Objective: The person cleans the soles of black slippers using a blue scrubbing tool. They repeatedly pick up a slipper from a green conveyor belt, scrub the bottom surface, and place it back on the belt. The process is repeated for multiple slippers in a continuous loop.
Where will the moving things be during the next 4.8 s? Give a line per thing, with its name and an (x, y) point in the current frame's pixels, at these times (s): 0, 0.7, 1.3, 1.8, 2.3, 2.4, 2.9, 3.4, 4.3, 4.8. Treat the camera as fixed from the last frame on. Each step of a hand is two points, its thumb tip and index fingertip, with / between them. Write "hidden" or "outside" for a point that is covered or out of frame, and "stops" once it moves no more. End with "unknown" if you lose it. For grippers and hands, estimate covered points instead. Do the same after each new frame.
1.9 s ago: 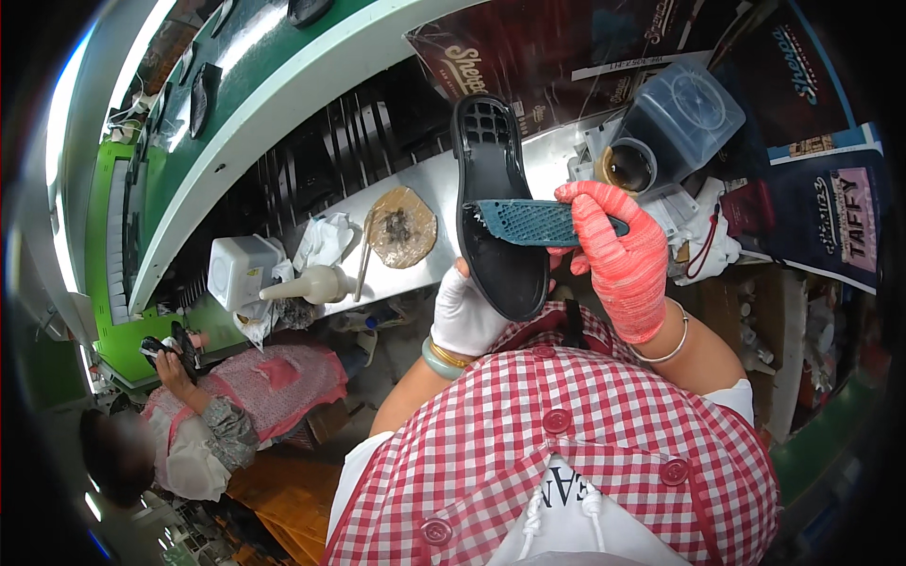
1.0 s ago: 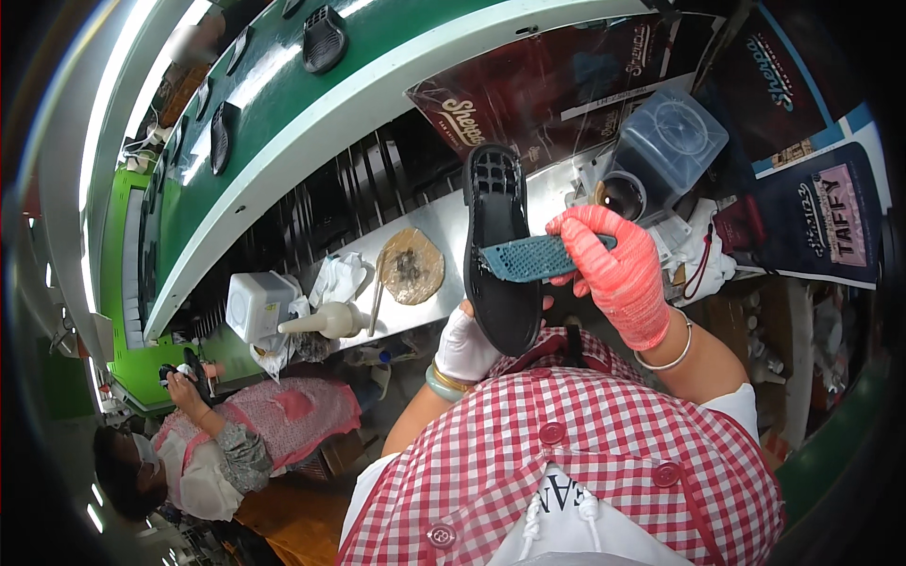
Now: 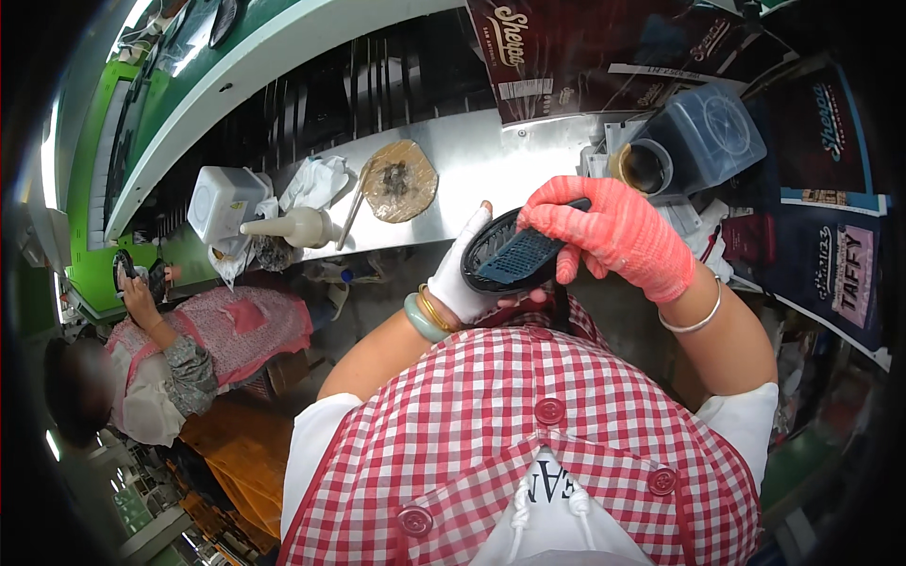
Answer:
black slipper sole: (521, 246) (531, 272) (520, 270) (519, 254) (395, 220) (308, 193) (200, 39) stops
blue scrubbing brush: (524, 253) (560, 264) (605, 266) (557, 258) (668, 143) (664, 141) (585, 133) (670, 216) (617, 197) (619, 171)
left hand: (479, 202)/(540, 223) (500, 218)/(536, 258) (485, 206)/(527, 241) (481, 203)/(534, 229) (323, 236)/(379, 217) (227, 233)/(281, 185) (140, 141)/(144, 135) (150, 155)/(142, 159) (131, 146)/(134, 164) (137, 162)/(157, 146)
right hand: (539, 215)/(530, 223) (572, 233)/(563, 237) (626, 239)/(615, 242) (596, 283)/(591, 259) (722, 155)/(700, 139) (711, 158)/(692, 143) (627, 153)/(622, 137) (701, 239)/(703, 230) (653, 218)/(653, 216) (655, 177)/(650, 174)

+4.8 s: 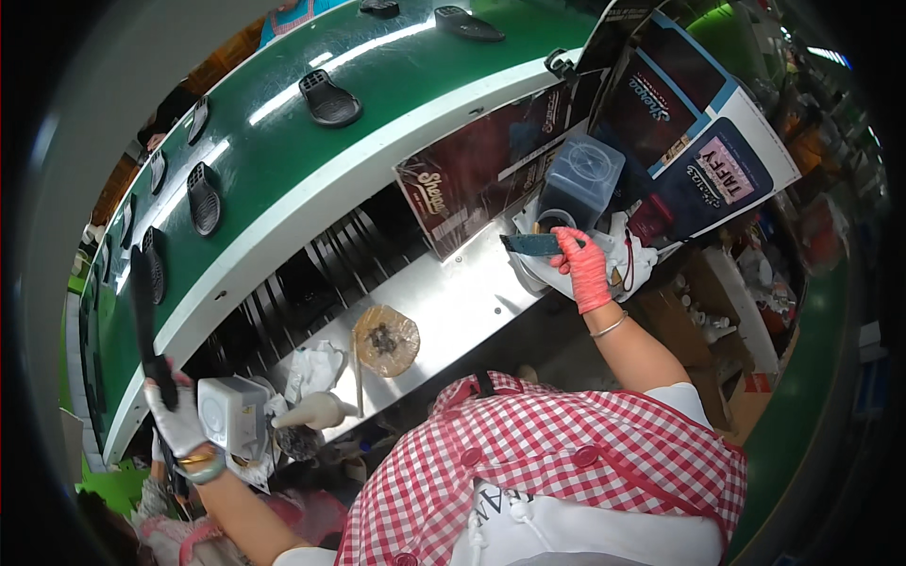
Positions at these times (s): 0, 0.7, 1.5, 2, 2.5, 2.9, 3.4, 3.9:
black slipper sole: (147, 325) (479, 320) (471, 305) (482, 296) (472, 284) (491, 287) (519, 322) (529, 343)
blue scrubbing brush: (537, 245) (562, 231) (538, 267) (516, 280) (521, 306) (530, 314) (531, 324) (519, 335)
left hand: (145, 379)/(159, 363) (459, 347)/(471, 338) (432, 322)/(473, 306) (433, 320)/(480, 297) (426, 315)/(462, 281) (437, 306)/(485, 279) (464, 300)/(522, 297) (473, 300)/(525, 312)
right hand: (561, 232)/(557, 232) (572, 222)/(570, 223) (562, 235)/(550, 243) (531, 250)/(520, 259) (533, 284)/(522, 288) (541, 294)/(529, 297) (527, 294)/(522, 307) (512, 314)/(507, 320)

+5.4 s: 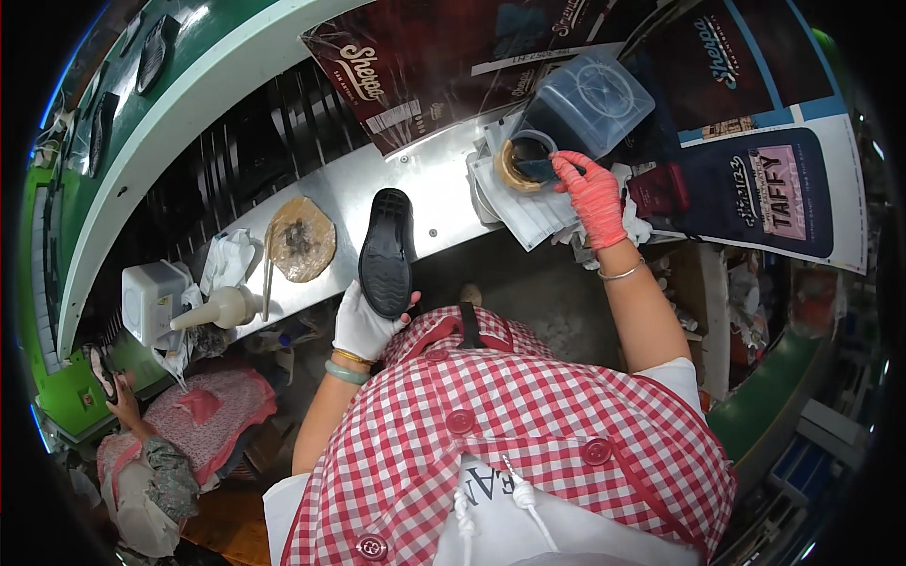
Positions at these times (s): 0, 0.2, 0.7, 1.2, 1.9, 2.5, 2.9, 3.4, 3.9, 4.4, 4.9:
black slipper sole: (388, 252) (390, 240) (399, 204) (401, 213) (401, 212) (428, 217) (424, 272) (439, 293) (433, 295) (433, 280) (414, 263)
blue scrubbing brush: (539, 170) (544, 176) (442, 226) (451, 195) (444, 232) (431, 284) (406, 294) (429, 300) (461, 294) (454, 273) (459, 250)
left hand: (355, 278)/(389, 266) (357, 265)/(391, 253) (357, 255)/(415, 230) (371, 277)/(420, 240) (364, 270)/(420, 242) (351, 251)/(412, 241) (369, 256)/(424, 261) (375, 263)/(425, 283) (370, 258)/(415, 273) (371, 248)/(421, 266) (341, 260)/(399, 259)
right hand: (557, 161)/(553, 158) (573, 162)/(563, 163) (483, 196)/(460, 196) (486, 175)/(469, 170) (478, 199)/(460, 204) (450, 250)/(436, 256) (407, 257)/(407, 263) (429, 267)/(425, 274) (457, 270)/(457, 270) (489, 257)/(478, 251) (531, 246)/(517, 230)

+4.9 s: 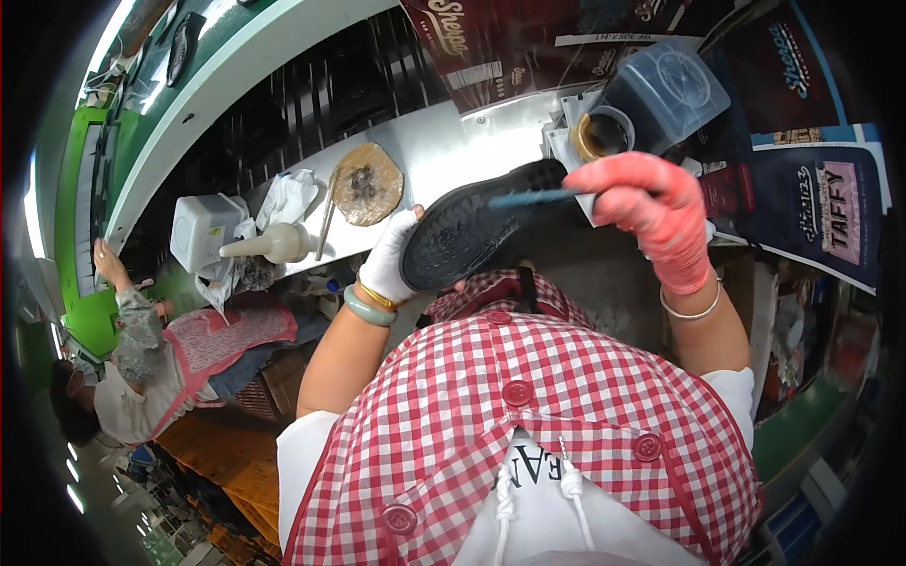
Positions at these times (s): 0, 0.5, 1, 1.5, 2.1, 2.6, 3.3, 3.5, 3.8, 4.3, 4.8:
black slipper sole: (478, 224) (452, 182) (451, 163) (243, 119) (151, 97) stops
blue scrubbing brush: (535, 197) (614, 147) (657, 150) (618, 140) (587, 132) (631, 164) (605, 154) (602, 147) (635, 160) (617, 145) (630, 151)
left hand: (410, 200)/(467, 210) (395, 241)/(445, 195) (354, 231)/(406, 197) (132, 217)/(159, 171) (189, 563)/outside unknown
right hand: (607, 203)/(594, 187) (675, 148)/(649, 135) (699, 153)/(682, 144) (670, 143)/(651, 138) (656, 152)/(637, 148) (684, 169)/(666, 160) (659, 155)/(642, 149) (658, 154)/(644, 149) (660, 157)/(657, 156) (634, 138)/(630, 139) (676, 163)/(668, 162)

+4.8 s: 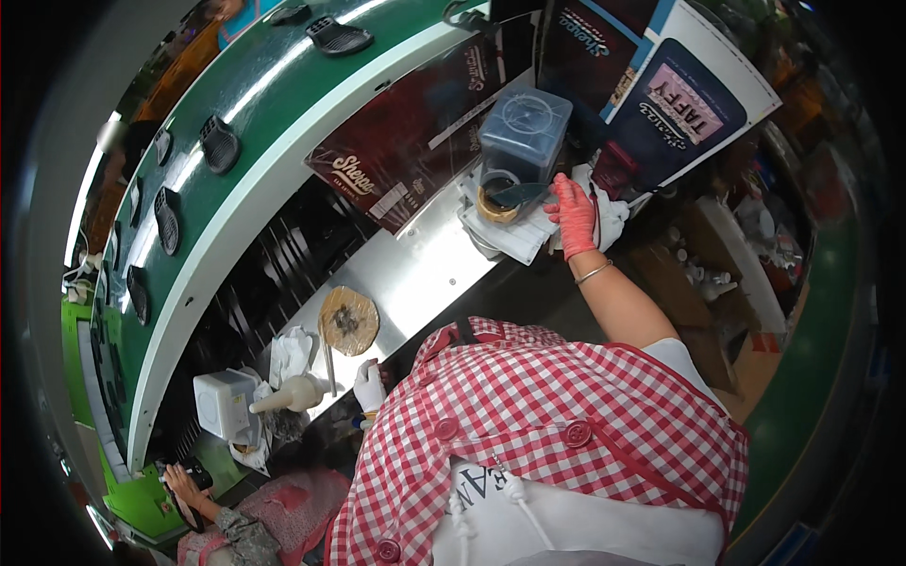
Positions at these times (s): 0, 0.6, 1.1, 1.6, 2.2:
dark red phone case: (614, 170) (617, 165) (615, 161) (667, 145) (381, 286)
left hand: (373, 365)/(376, 360) (392, 356)/(395, 351) (394, 352)/(399, 347) (394, 308)/(400, 295) (345, 336)/(403, 298)
right hand: (560, 179)/(558, 181) (624, 168)/(637, 157) (624, 157)/(631, 150) (708, 153)/(725, 130) (382, 198)/(354, 180)

